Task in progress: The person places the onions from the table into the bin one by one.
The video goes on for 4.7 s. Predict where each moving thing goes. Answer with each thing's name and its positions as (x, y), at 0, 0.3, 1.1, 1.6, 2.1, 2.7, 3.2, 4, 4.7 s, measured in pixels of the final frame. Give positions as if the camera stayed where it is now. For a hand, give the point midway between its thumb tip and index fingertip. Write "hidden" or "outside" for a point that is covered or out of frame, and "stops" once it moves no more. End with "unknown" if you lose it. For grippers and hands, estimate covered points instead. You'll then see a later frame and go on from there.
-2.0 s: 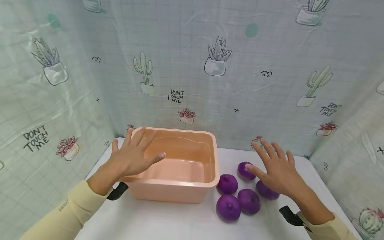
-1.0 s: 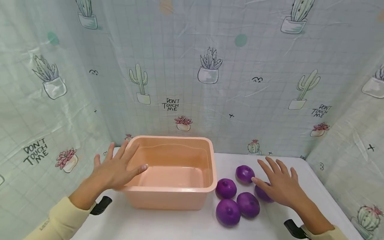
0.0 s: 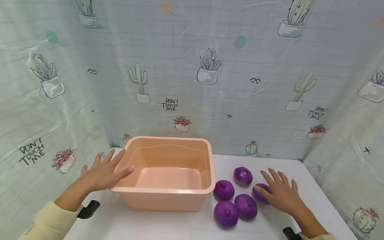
purple onion: (262, 193) (262, 193) (263, 192) (263, 190) (262, 187) (256, 182) (245, 173) (224, 165) (202, 161)
right hand: (258, 180) (258, 183) (257, 192) (258, 191) (256, 188) (249, 183) (238, 177) (218, 170) (198, 166)

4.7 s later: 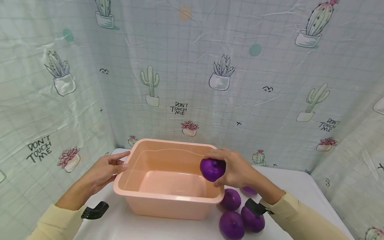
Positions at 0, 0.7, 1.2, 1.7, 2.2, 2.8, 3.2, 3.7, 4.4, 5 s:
purple onion: (213, 169) (195, 159) (182, 149) (169, 154) (163, 160) (156, 166) (154, 169) (153, 171) (153, 178) (158, 177)
right hand: (207, 173) (190, 164) (177, 154) (163, 159) (158, 165) (153, 170) (151, 172) (149, 175) (146, 177) (158, 157)

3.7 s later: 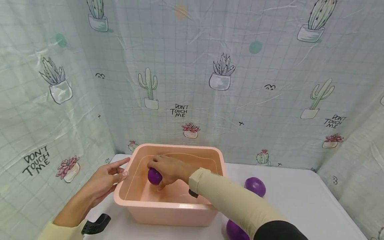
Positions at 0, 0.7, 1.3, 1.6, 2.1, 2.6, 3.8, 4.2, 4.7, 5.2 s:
purple onion: (261, 221) (261, 221) (261, 221) (261, 221) (261, 221) (261, 221) (263, 219) (266, 216) (265, 210) (257, 201)
right hand: (152, 180) (149, 182) (160, 162) (180, 157) (227, 175) (260, 201) (257, 220) (258, 216) (256, 210) (250, 203)

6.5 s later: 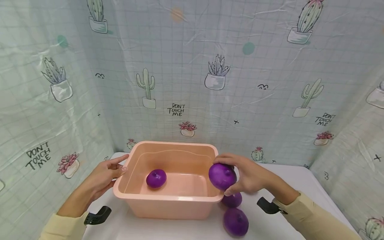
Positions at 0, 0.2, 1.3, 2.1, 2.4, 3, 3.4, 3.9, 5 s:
purple onion: (223, 176) (217, 174) (190, 164) (172, 163) (171, 166) (173, 172) (174, 174) (174, 176) (174, 183)
right hand: (217, 181) (212, 178) (186, 168) (168, 167) (170, 172) (174, 177) (174, 179) stops

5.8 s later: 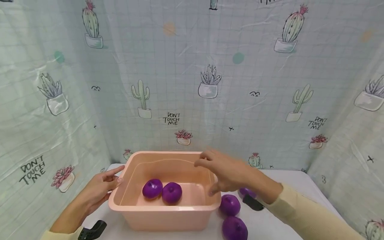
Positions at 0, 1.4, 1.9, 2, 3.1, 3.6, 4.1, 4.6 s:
purple onion: (235, 229) (234, 231) (235, 228) (235, 227) (219, 207) (201, 196) (182, 189) (164, 182)
right hand: (200, 181) (231, 234) (230, 230) (230, 230) (216, 213) (200, 200) (179, 193) (161, 185)

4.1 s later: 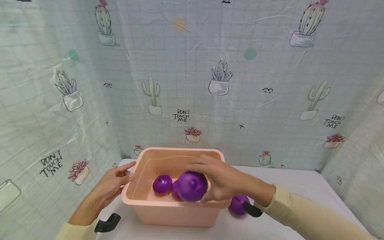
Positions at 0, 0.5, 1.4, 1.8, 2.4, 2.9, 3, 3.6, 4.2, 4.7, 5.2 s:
purple onion: (192, 186) (174, 178) (161, 193) (158, 196) (155, 199) (161, 200) stops
right hand: (190, 190) (171, 182) (162, 196) (157, 197) (152, 203) (154, 191) (157, 182) (218, 152) (259, 181) (255, 187) (257, 190)

